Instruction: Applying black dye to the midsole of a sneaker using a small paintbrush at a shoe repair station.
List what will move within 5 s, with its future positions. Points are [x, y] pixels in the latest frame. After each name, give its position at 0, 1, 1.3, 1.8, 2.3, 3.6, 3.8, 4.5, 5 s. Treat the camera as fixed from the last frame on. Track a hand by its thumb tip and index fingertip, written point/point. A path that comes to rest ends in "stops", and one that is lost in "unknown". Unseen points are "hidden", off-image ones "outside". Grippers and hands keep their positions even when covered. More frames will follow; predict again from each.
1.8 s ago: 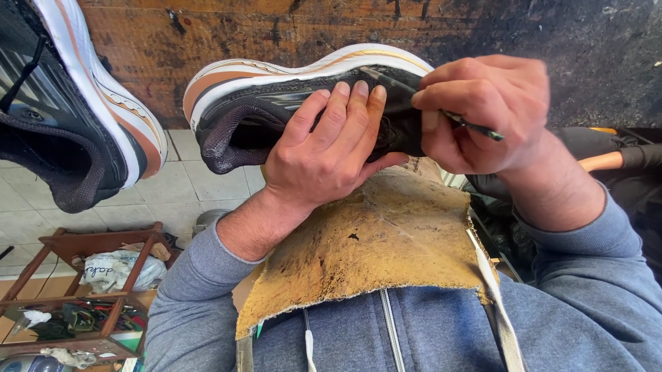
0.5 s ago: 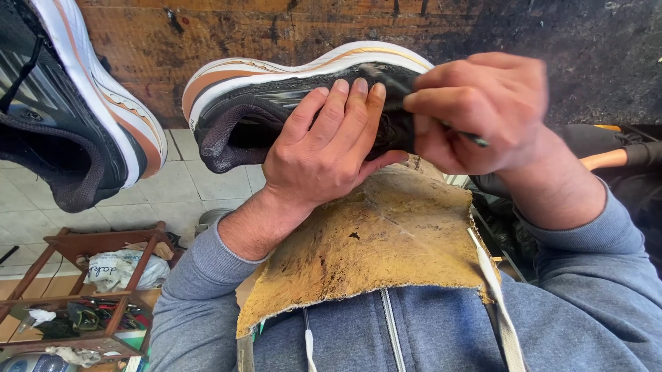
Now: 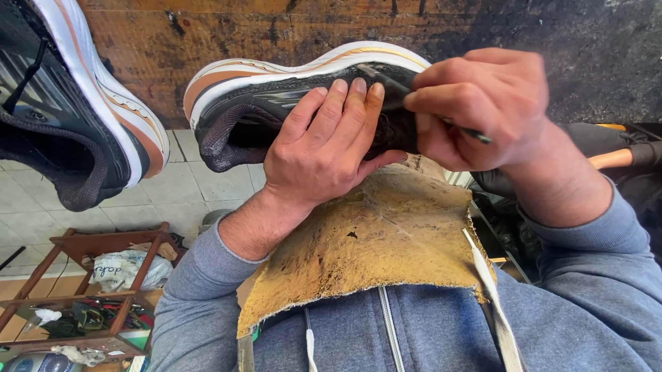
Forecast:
black sneaker with white and tan sole: [310, 103] [316, 104] [328, 103] [329, 111] outside outside outside hidden hidden
black sneaker with white and tan sole: [64, 98] [64, 98] [64, 98] [64, 98] [64, 98] outside outside [152, 215] [114, 271]
small black-handled paintbrush: [426, 103] [431, 113] [557, 129] [556, 129] [603, 142] [384, 195] [245, 216] [263, 243] [271, 247]
left hand: [407, 154]/[379, 89] [409, 152]/[378, 90] [412, 154]/[380, 92] [281, 148]/[307, 89] [157, 68]/[173, 35] outside/[12, 146] [6, 245]/outside [36, 341]/outside [92, 346]/[86, 292]
right hand: [426, 104]/[416, 100] [434, 113]/[427, 105] [550, 157]/[547, 133] [563, 159]/[555, 145] [604, 177]/[597, 162] [372, 238]/[348, 225] [231, 270]/[212, 231] [231, 241]/[238, 219] [242, 246]/[247, 223]

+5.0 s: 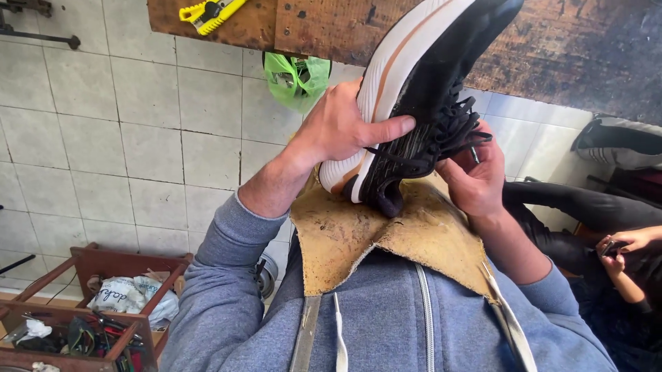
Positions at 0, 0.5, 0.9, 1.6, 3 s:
black sneaker with white and tan sole: [419, 93] [441, 105] [451, 108] [454, 100] [490, 90]
left hand: [417, 126]/[383, 112] [416, 133]/[402, 114] [419, 131]/[404, 122] [408, 90]/[396, 40] [418, 139]/[417, 73]
right hand: [436, 156]/[454, 129] [466, 109]/[551, 29] [432, 91]/[525, 38] [433, 84]/[517, 44] [516, 77]/[598, 31]

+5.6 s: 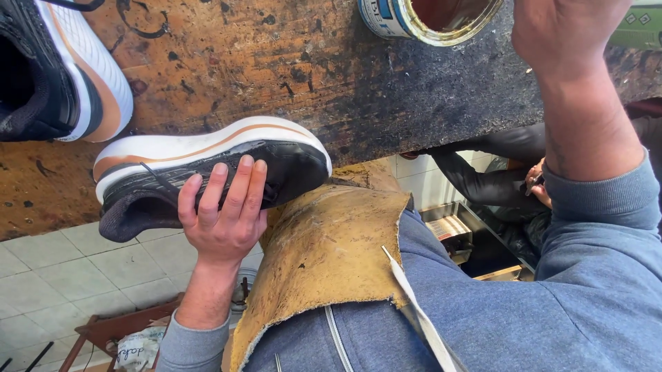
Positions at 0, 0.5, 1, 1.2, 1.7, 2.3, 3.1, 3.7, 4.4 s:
black sneaker with white and tan sole: [212, 174] [201, 175] [203, 174] [197, 172] [191, 175] stops
small black-handled paintbrush: hidden hidden [391, 163] [325, 161] [287, 153] [279, 161] [260, 164] [274, 158] [258, 156]

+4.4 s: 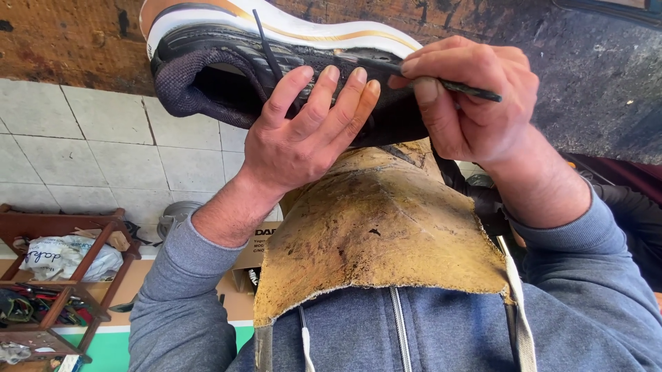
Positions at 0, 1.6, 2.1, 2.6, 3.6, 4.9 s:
black sneaker with white and tan sole: [290, 70] [328, 70] [329, 66] [307, 67] [287, 66] [284, 65]
small black-handled paintbrush: [419, 76] hidden hidden hidden [445, 95] [429, 104]
left hand: [355, 108]/[374, 84] [374, 114]/[392, 87] [374, 112]/[398, 84] [354, 106]/[383, 83] [357, 107]/[377, 81] [355, 108]/[376, 79]

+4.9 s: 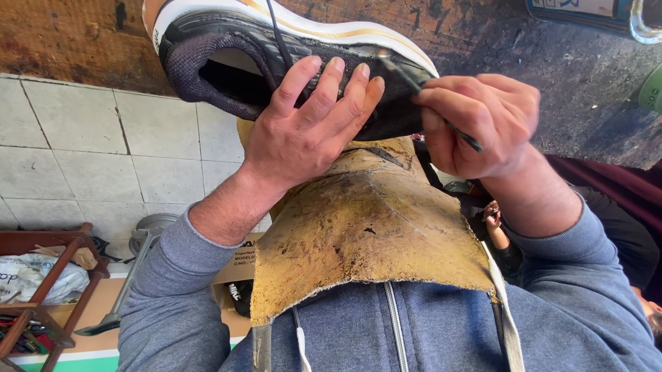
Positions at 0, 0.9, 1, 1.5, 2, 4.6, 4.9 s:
black sneaker with white and tan sole: [292, 64] [290, 64] [289, 64] [293, 63] [293, 62] [318, 72] [307, 67]
small black-handled paintbrush: [429, 100] [439, 97] [436, 101] [436, 94] [432, 86] [517, 162] [442, 110]
right hand: [433, 105]/[427, 95] [448, 103]/[442, 94] [445, 111]/[437, 100] [436, 99]/[426, 89] [437, 91]/[427, 82] [563, 203]/[529, 168] [453, 120]/[441, 115]

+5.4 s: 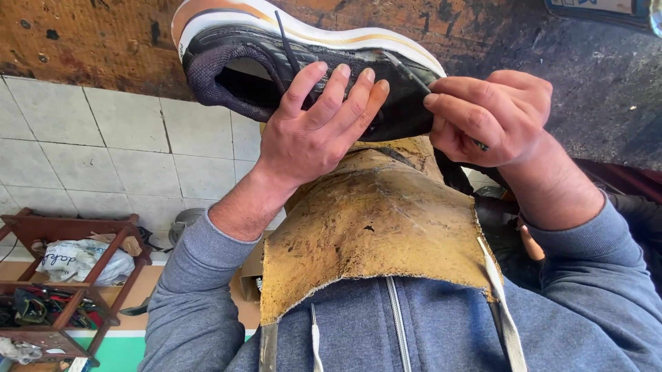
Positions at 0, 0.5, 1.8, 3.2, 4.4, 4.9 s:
black sneaker with white and tan sole: [308, 72] [310, 72] [314, 71] [315, 71] [327, 74] [340, 79]
small black-handled paintbrush: [432, 98] [420, 103] [412, 97] [432, 104] [656, 79] hidden
right hand: [443, 107]/[428, 98] [431, 117]/[414, 105] [423, 105]/[404, 95] [436, 112]/[418, 105] outside unknown

